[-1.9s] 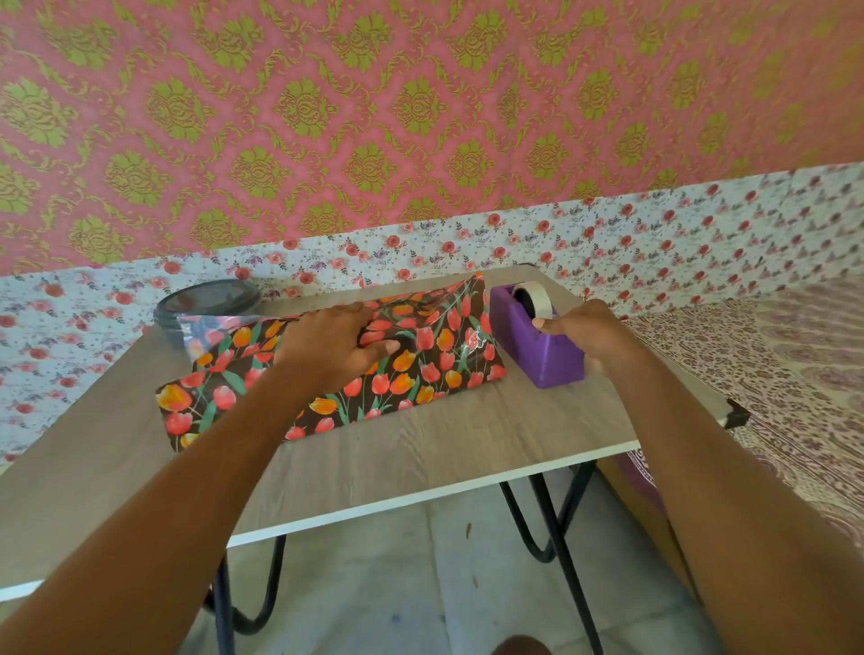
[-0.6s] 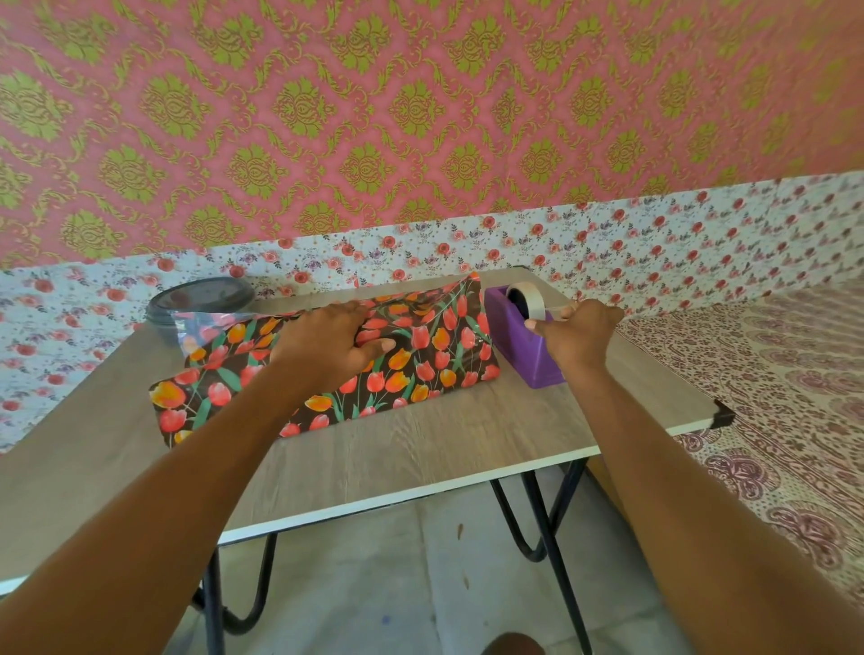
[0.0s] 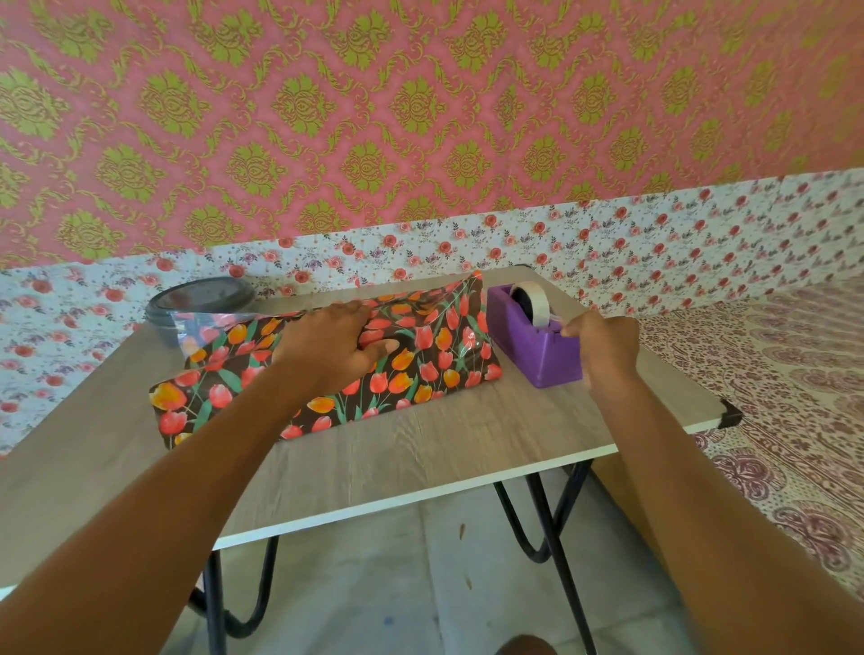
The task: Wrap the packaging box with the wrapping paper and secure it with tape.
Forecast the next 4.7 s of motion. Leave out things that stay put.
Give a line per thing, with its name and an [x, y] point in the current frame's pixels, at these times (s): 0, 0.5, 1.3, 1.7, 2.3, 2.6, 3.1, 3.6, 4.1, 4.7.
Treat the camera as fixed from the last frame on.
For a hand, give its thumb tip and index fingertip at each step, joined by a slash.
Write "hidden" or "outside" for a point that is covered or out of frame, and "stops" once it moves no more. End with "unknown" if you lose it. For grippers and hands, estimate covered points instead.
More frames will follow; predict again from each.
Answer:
strip of clear tape: [562, 324] [570, 360] [408, 273] [385, 303] [391, 308] hidden hidden hidden hidden hidden
left hand: [398, 339]/[368, 316] [398, 338]/[368, 313] [398, 337]/[371, 309] [396, 337]/[366, 316] [393, 336]/[364, 313] [394, 337]/[365, 322] [396, 336]/[365, 324] [395, 344]/[367, 324] [350, 344]/[315, 332] [345, 341]/[319, 341]
right hand: [567, 330]/[572, 331] [573, 367]/[571, 365] [406, 271]/[413, 239] [396, 300]/[402, 284] [381, 304]/[407, 287] [408, 299]/[422, 281] [414, 316]/[394, 322] [398, 323]/[389, 323] [398, 322]/[378, 317] [509, 296]/[513, 282]

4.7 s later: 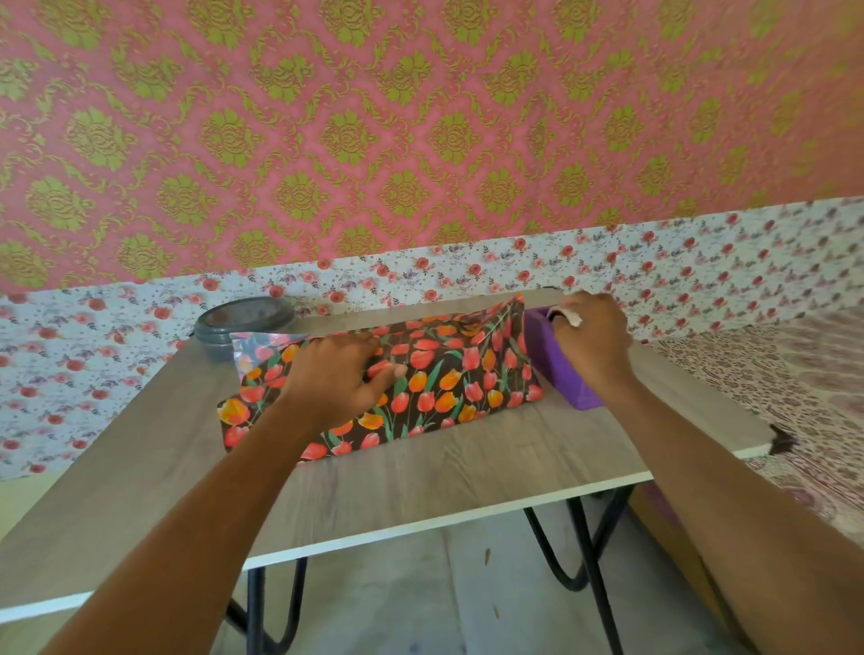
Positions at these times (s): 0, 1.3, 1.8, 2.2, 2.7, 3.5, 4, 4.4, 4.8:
strip of clear tape: hidden hidden [601, 347] [606, 356] [612, 372] [469, 319] [396, 324] [389, 331] [388, 336]
left hand: [402, 362]/[372, 360] [408, 361]/[378, 348] [406, 362]/[383, 335] [406, 362]/[381, 338] [405, 362]/[381, 341] [409, 364]/[370, 368] [393, 362]/[370, 363] [390, 364]/[357, 367] [391, 362]/[352, 368]
right hand: [556, 319]/[559, 306] [600, 325]/[613, 339] [607, 355]/[608, 349] [614, 362]/[620, 357] [614, 371]/[622, 367] [478, 321]/[471, 305] [394, 317]/[401, 289] [400, 324]/[397, 311] [383, 332]/[400, 336]

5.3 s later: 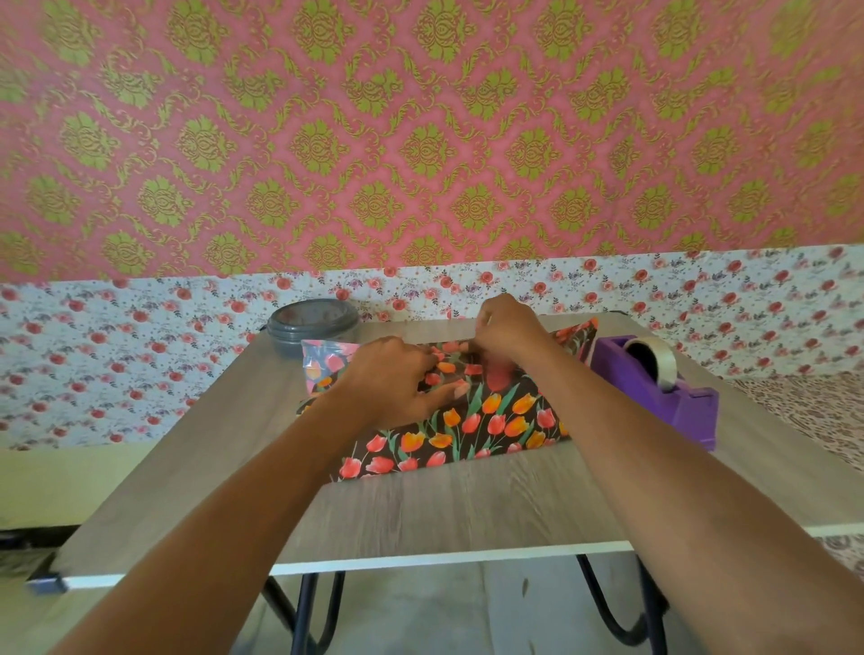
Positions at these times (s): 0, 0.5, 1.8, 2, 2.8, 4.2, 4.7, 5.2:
strip of clear tape: hidden hidden hidden [685, 378] [725, 430] [418, 336] [419, 339] [415, 348]
left hand: [464, 382]/[418, 383] [466, 383]/[420, 380] [685, 420]/[652, 402] [692, 409]/[658, 396] [673, 424]/[653, 396] [425, 351]/[409, 329] [394, 345]/[402, 356] [405, 357]/[396, 369]
right hand: [485, 341]/[484, 339] [485, 361]/[482, 363] [693, 372]/[684, 394] [684, 372]/[693, 400] [724, 431]/[721, 437] [439, 330]/[436, 300] [440, 335]/[443, 320] [435, 345]/[437, 325]

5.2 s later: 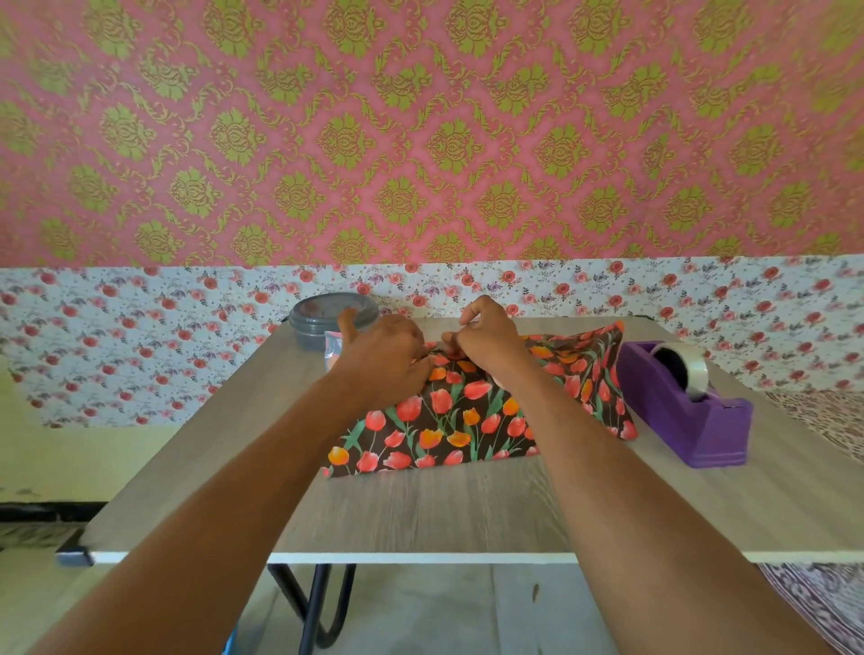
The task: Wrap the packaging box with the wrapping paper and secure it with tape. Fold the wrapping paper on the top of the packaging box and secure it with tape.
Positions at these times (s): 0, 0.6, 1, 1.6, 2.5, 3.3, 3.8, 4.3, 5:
box wrapped in tulip-print paper: [475, 402] [472, 401] [470, 400] [474, 400] [546, 307] [515, 373] [508, 383] stops
left hand: [426, 352]/[416, 365] [427, 358]/[413, 366] [425, 358]/[413, 365] [507, 406]/[499, 327] [505, 395]/[461, 273] [479, 330]/[485, 300] [504, 341]/[530, 320] [532, 348]/[529, 323] [516, 325]/[527, 308]
right hand: [456, 342]/[459, 322] [452, 329]/[464, 320] [473, 345]/[493, 319] [559, 375]/[585, 411] [532, 386]/[546, 336] [517, 405]/[530, 333] [513, 423]/[530, 324] [522, 428]/[556, 304] [527, 423]/[531, 322]

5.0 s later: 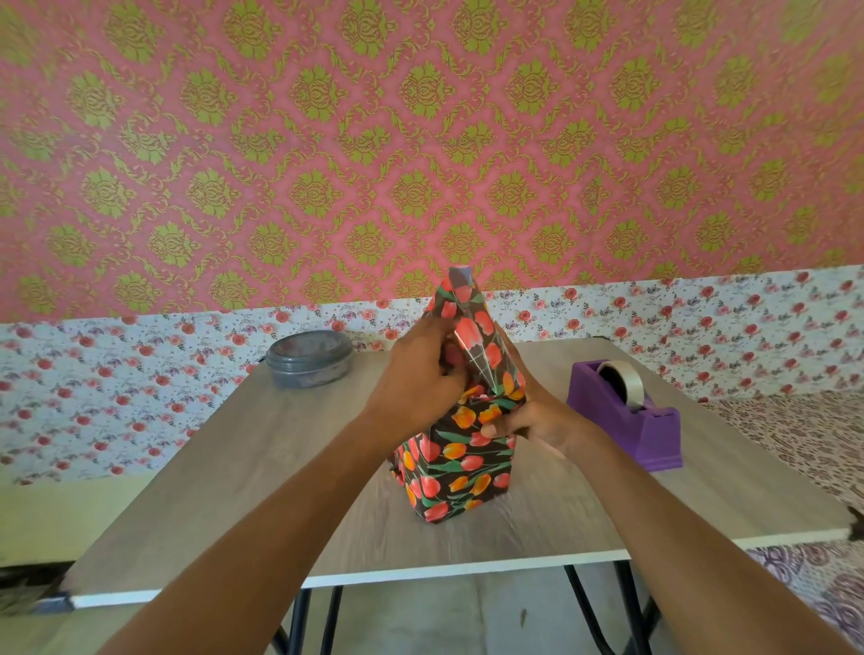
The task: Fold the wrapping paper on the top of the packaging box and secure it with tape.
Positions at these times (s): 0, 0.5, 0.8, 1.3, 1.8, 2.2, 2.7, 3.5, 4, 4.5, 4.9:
left hand: [461, 355]/[470, 340] [442, 362]/[453, 372] [440, 343]/[464, 325] [405, 353]/[423, 341] [438, 343]/[438, 337] [445, 341]/[427, 364] [459, 359]/[463, 383] [468, 362]/[469, 361] stops
right hand: [481, 442]/[483, 350] [479, 441]/[478, 362] [479, 439]/[481, 359] [476, 437]/[476, 362] [471, 436]/[476, 356] [468, 434]/[468, 368] [468, 432]/[467, 372] [635, 405]/[675, 411] [628, 405]/[659, 421] [662, 410]/[664, 404] [674, 424]/[684, 408]

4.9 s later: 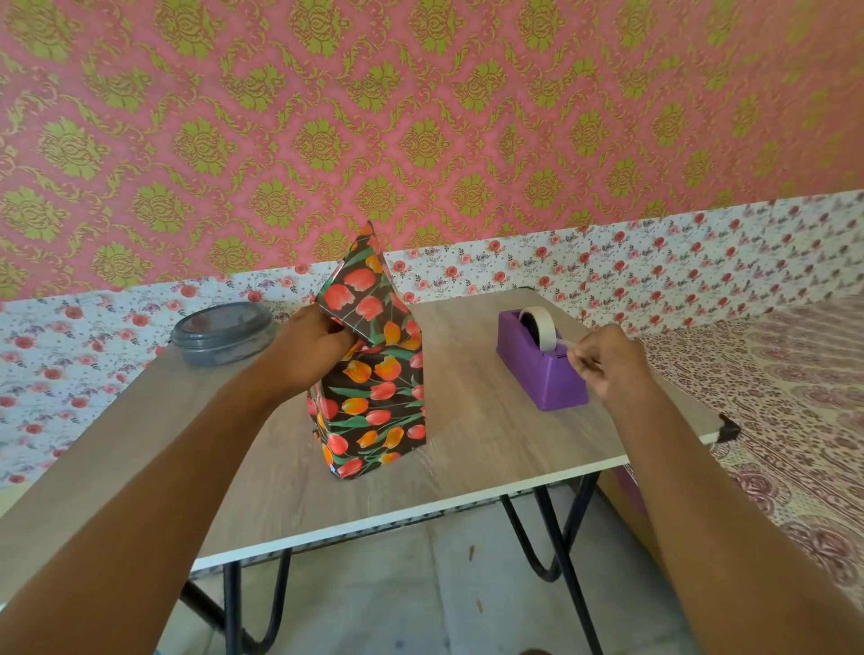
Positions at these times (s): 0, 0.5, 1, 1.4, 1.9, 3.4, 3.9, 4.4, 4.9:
strip of clear tape: [566, 346] [572, 384] [413, 295] [324, 244] [378, 287] [367, 277] hidden hidden hidden
left hand: [370, 321]/[374, 321] [361, 325]/[366, 333] [376, 333]/[369, 326] [376, 338]/[367, 325] [378, 324]/[366, 306] [383, 323]/[356, 307] [382, 324]/[357, 308] [380, 324]/[367, 303] [385, 325]/[390, 307]
right hand: [578, 359]/[584, 343] [574, 398]/[570, 404] [434, 271]/[436, 273] [308, 226]/[320, 219] [382, 279]/[385, 293] [387, 285]/[372, 275] [385, 288]/[380, 262] [407, 263]/[390, 244] [385, 264]/[404, 246]

